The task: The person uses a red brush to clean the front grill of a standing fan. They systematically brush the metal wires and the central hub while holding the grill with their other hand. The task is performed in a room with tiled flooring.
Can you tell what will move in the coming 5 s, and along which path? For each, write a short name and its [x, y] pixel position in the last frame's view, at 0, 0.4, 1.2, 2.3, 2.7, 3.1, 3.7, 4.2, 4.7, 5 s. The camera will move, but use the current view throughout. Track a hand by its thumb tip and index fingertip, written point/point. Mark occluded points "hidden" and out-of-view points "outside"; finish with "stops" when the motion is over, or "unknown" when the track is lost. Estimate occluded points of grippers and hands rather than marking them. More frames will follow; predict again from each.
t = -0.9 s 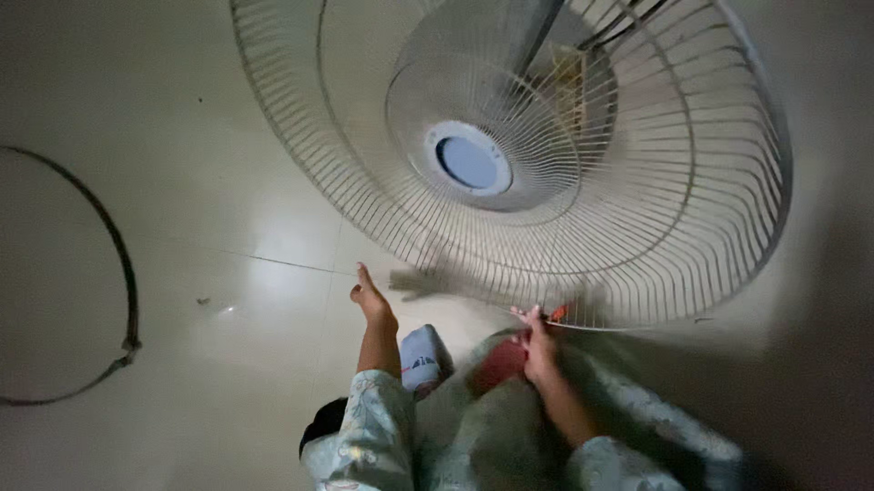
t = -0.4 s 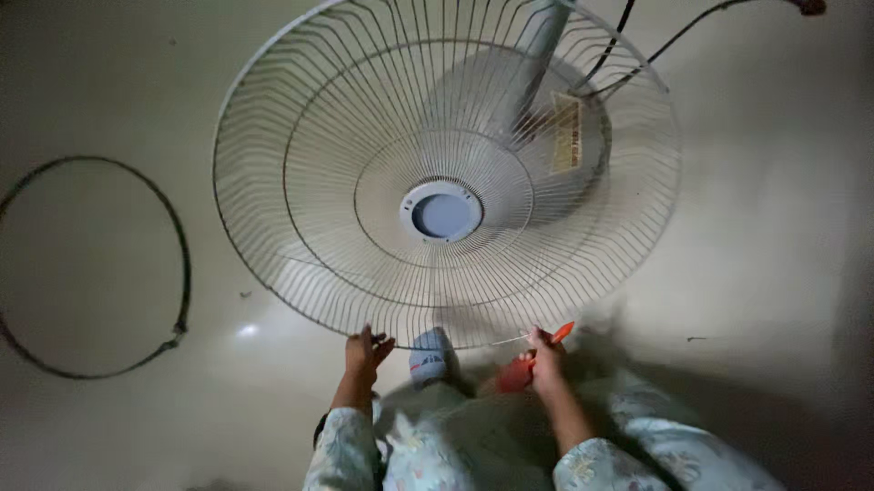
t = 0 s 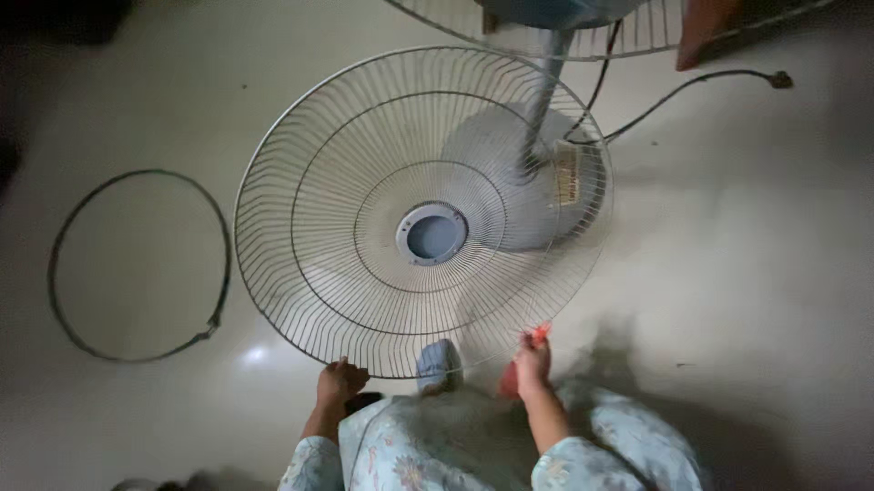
round wire front fan grill: [432, 229] [427, 239] [439, 241] [395, 248] [401, 260] [375, 268] [402, 334] hidden hidden hidden
red paint brush: [523, 361] [494, 351] [529, 364] [473, 187] outside outside outside hidden hidden outside
standing fan with dark blades: [553, 61] [553, 61] [553, 61] [553, 61] [553, 61] [553, 61] [553, 61] [553, 61] [553, 61] outside
left hand: [348, 348]/[360, 359] [336, 364]/[355, 374] [347, 352]/[374, 374] [306, 430]/[325, 389] [308, 414]/[336, 414] [327, 440]/[355, 454] outside unknown
right hand: [522, 330]/[521, 326] [485, 317]/[488, 314] [525, 325]/[536, 320] outside outside outside/[398, 440] outside unknown

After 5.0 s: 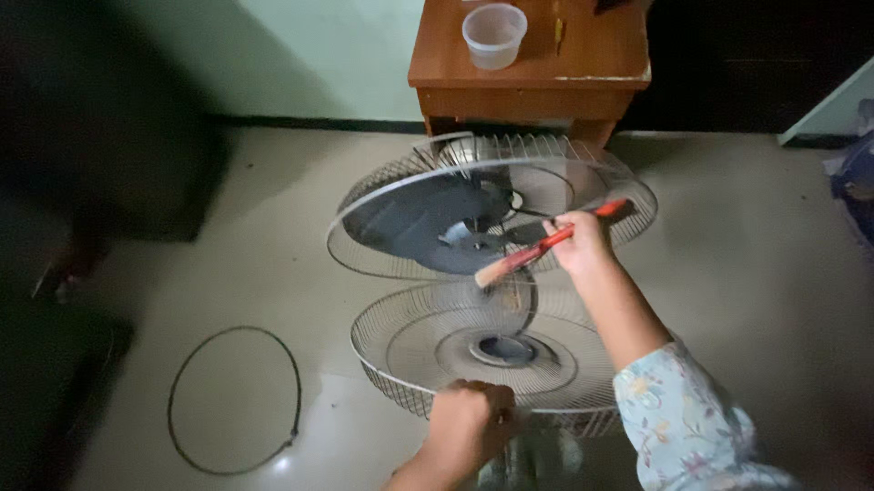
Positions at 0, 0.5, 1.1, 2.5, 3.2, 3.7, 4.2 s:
round wire front fan grill: [503, 353] [569, 322] [604, 212] [614, 195] [613, 203] [606, 206] [602, 199]
red paint brush: [549, 243] [775, 295] [752, 194] [743, 179] [753, 164] [747, 167] [736, 168]
standing fan with dark blades: [489, 225] [529, 230] stops
left hand: [516, 422]/[504, 417] [583, 370]/[573, 360] [587, 194]/[573, 196] [575, 184]/[575, 151] [575, 191]/[570, 158] [571, 197]/[565, 166] [573, 187]/[568, 158]
right hand: [563, 219]/[567, 217] [737, 252]/[719, 224] [690, 188]/[692, 169] [682, 174]/[676, 163] [679, 173]/[675, 167] [672, 170]/[670, 158] [670, 176]/[666, 159]

